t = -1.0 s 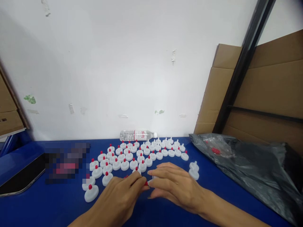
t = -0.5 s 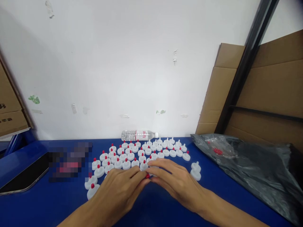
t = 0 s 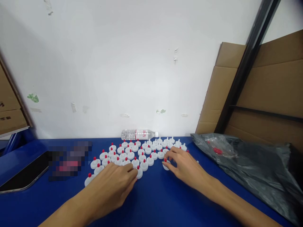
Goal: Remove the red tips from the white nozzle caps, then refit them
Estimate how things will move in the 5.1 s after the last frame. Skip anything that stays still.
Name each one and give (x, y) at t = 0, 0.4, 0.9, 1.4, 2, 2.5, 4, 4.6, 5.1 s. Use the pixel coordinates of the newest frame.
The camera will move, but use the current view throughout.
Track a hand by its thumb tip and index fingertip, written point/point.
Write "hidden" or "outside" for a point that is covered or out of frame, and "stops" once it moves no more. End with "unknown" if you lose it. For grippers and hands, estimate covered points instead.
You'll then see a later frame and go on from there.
white nozzle cap: (196, 174) (196, 174) (183, 178) (177, 179) (163, 165) (163, 177) (154, 176) stops
left hand: (132, 177)/(130, 184) (131, 186)/(127, 194) (131, 197)/(130, 203) (131, 194)/(133, 194) (133, 189)/(136, 188) (125, 190)/(144, 177) (144, 178)/(144, 180) (144, 181)/(145, 194) (143, 181)/(148, 182)
right hand: (166, 162)/(166, 162) (183, 151)/(190, 155) (185, 179)/(182, 175) (174, 162)/(174, 165) (168, 171)/(164, 160) (159, 178)/(163, 176) (153, 186)/(153, 173) (156, 187)/(151, 178) (155, 185)/(149, 179)

